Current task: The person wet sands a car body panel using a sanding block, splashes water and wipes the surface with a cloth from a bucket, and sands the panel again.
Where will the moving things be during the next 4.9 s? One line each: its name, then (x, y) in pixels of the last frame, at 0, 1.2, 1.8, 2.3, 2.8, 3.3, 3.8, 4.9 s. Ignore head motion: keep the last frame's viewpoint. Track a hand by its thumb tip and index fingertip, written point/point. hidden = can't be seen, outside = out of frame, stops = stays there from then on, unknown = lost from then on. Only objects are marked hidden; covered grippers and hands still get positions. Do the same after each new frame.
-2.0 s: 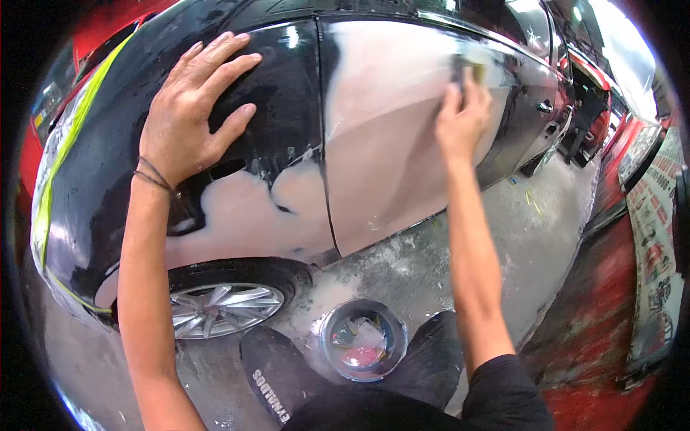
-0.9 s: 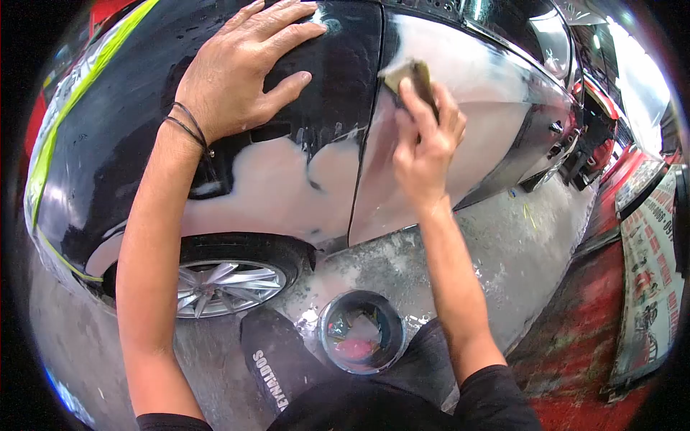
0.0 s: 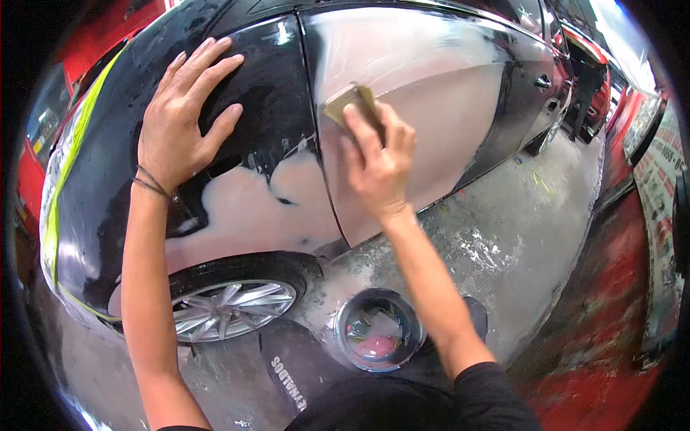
sanding block with sandpaper: (357, 112) (400, 46) (343, 96) (364, 86) (351, 92) (338, 113) (333, 110) (363, 6)
left hand: (225, 102)/(238, 57) (227, 105)/(237, 59) (229, 106)/(244, 55) (233, 109)/(248, 56) (234, 109)/(245, 58) (228, 118)/(224, 68) (221, 117)/(214, 74) (221, 103)/(228, 64)
right hand: (352, 133)/(359, 101) (383, 72)/(392, 44) (351, 115)/(345, 82) (374, 99)/(381, 67) (354, 106)/(361, 72) (321, 130)/(326, 97) (314, 129)/(317, 97) (359, 37)/(356, 6)

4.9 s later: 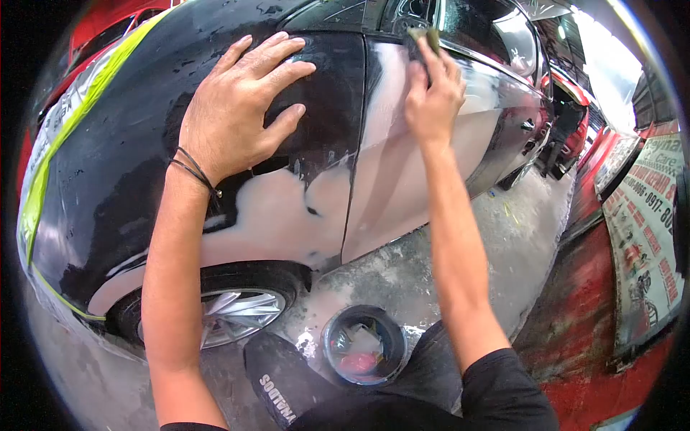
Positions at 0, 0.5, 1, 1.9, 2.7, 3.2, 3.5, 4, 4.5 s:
sanding block with sandpaper: (424, 48) (432, 60) (423, 91) (394, 272) (413, 262) (440, 262) (429, 265) (416, 265) (416, 268)
pink cloth: (359, 362) (359, 362) (359, 362) (359, 362) (359, 362) (348, 370) (348, 358) (387, 314) (340, 345)
left hand: (287, 101)/(307, 65) (286, 102)/(308, 64) (287, 102)/(312, 65) (462, 111)/(467, 72) (388, 187)/(413, 144) (353, 355)/(343, 356) (353, 348)/(347, 350) (400, 327)/(386, 333) (346, 355)/(339, 356)
right hand: (412, 75)/(418, 47) (421, 82)/(428, 57) (420, 108)/(427, 81) (391, 289)/(394, 270) (411, 275)/(414, 258) (440, 267)/(443, 254) (429, 269)/(429, 258) (419, 264)/(416, 256) (419, 267)/(418, 258)

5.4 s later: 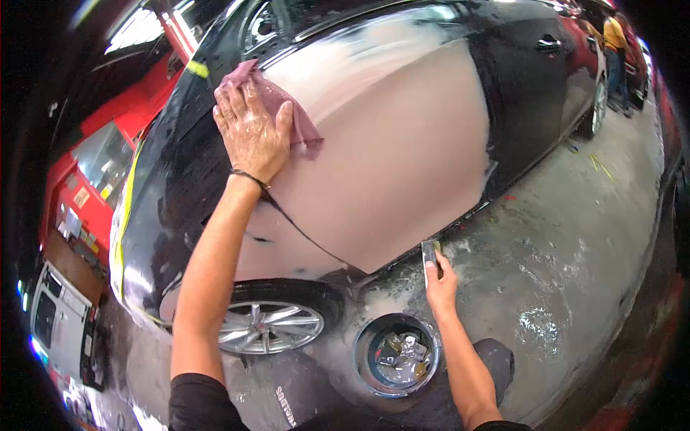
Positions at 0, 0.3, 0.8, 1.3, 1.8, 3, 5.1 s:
sanding block with sandpaper: (431, 260) (427, 259) (410, 261) (406, 263) (401, 269) (396, 266) hidden
pink cloth: (275, 106) (387, 43) (359, 61) (195, 173) (214, 99) (310, 181) hidden
left hand: (291, 103)/(250, 74) (411, 48)/(373, 9) (377, 77)/(354, 31) (208, 169)/(177, 155) (219, 127)/(210, 99) (280, 186)/(312, 179) (376, 356)/(376, 357)
right hand: (429, 263)/(433, 250) (426, 265)/(430, 251) (409, 267)/(411, 253) (406, 267)/(408, 257) (400, 273)/(403, 264) (395, 272)/(397, 261) (415, 364)/(427, 357)

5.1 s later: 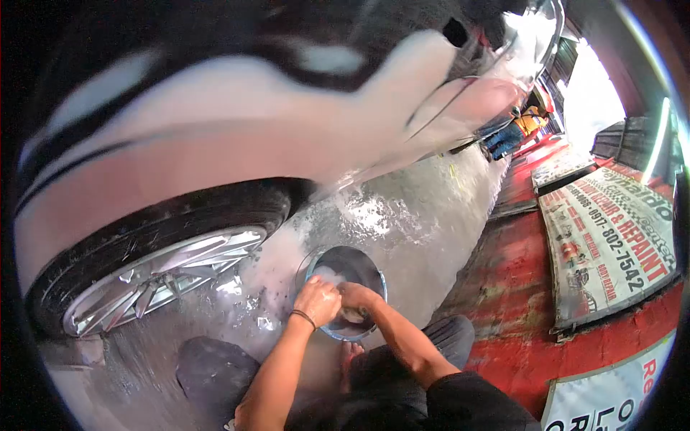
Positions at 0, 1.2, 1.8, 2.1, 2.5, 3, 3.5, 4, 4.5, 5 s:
sanding block with sandpaper: hidden (515, 146) (502, 110) (510, 108) (513, 104) (510, 101) (505, 113) (513, 105) stops
left hand: (340, 298)/(332, 299) (569, 21)/(577, 30) (570, 13)/(578, 22) (566, 8)/(571, 19) unknown
right hand: (332, 302)/(336, 295) (522, 138)/(507, 147) (506, 106)/(496, 113) (516, 104)/(508, 112) (517, 100)/(510, 106) (515, 100)/(507, 106) (518, 111)/(493, 118) (518, 97)/(505, 110) stops

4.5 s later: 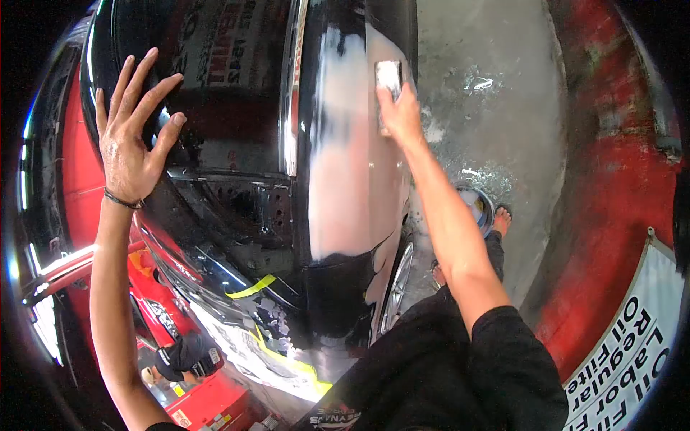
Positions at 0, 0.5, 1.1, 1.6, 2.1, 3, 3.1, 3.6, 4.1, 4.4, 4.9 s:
sanding block with sandpaper: (388, 88) (386, 83) (382, 43) (381, 38) (385, 70) (391, 98) (381, 143) (383, 153) (382, 161) (381, 52) (383, 119)
right hand: (379, 87)/(392, 90) (376, 85)/(388, 89) (373, 45)/(384, 51) (372, 39)/(384, 43) (375, 70)/(389, 73) (383, 101)/(392, 99) (375, 139)/(383, 133) (373, 152)/(383, 147) (375, 162)/(383, 152) (370, 53)/(381, 57) (374, 121)/(385, 121)

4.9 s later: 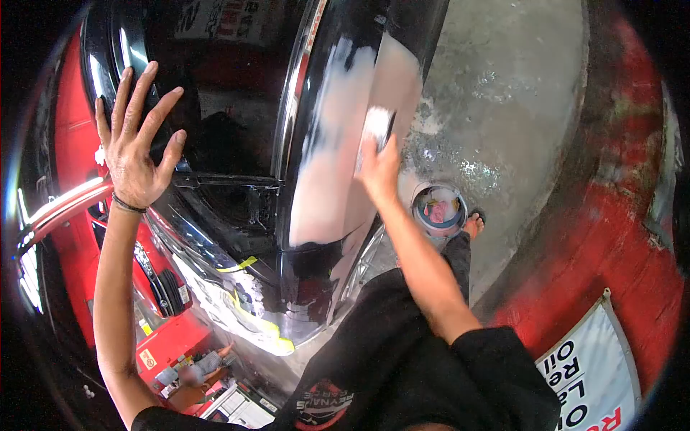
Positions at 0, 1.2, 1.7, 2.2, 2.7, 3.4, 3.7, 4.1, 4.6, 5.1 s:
sanding block with sandpaper: (376, 131) (376, 143) (379, 125) (382, 104) (392, 141) (401, 113) (388, 146) (371, 175) (381, 152) (397, 113)
left hand: (174, 125)/(177, 86) (177, 130)/(180, 97) (174, 125)/(179, 93) (172, 127)/(174, 94) (180, 141)/(175, 103) (164, 156)/(152, 118) (173, 140)/(170, 104) (190, 149)/(176, 98) (173, 122)/(178, 91) (171, 122)/(178, 87)
right hand: (367, 134)/(378, 132) (367, 148)/(378, 148) (368, 138)/(377, 135) (368, 113)/(380, 112) (382, 126)/(394, 124) (399, 141)/(405, 142) (374, 151)/(385, 146) (362, 178)/(375, 169) (374, 157)/(389, 152) (389, 116)/(400, 117)

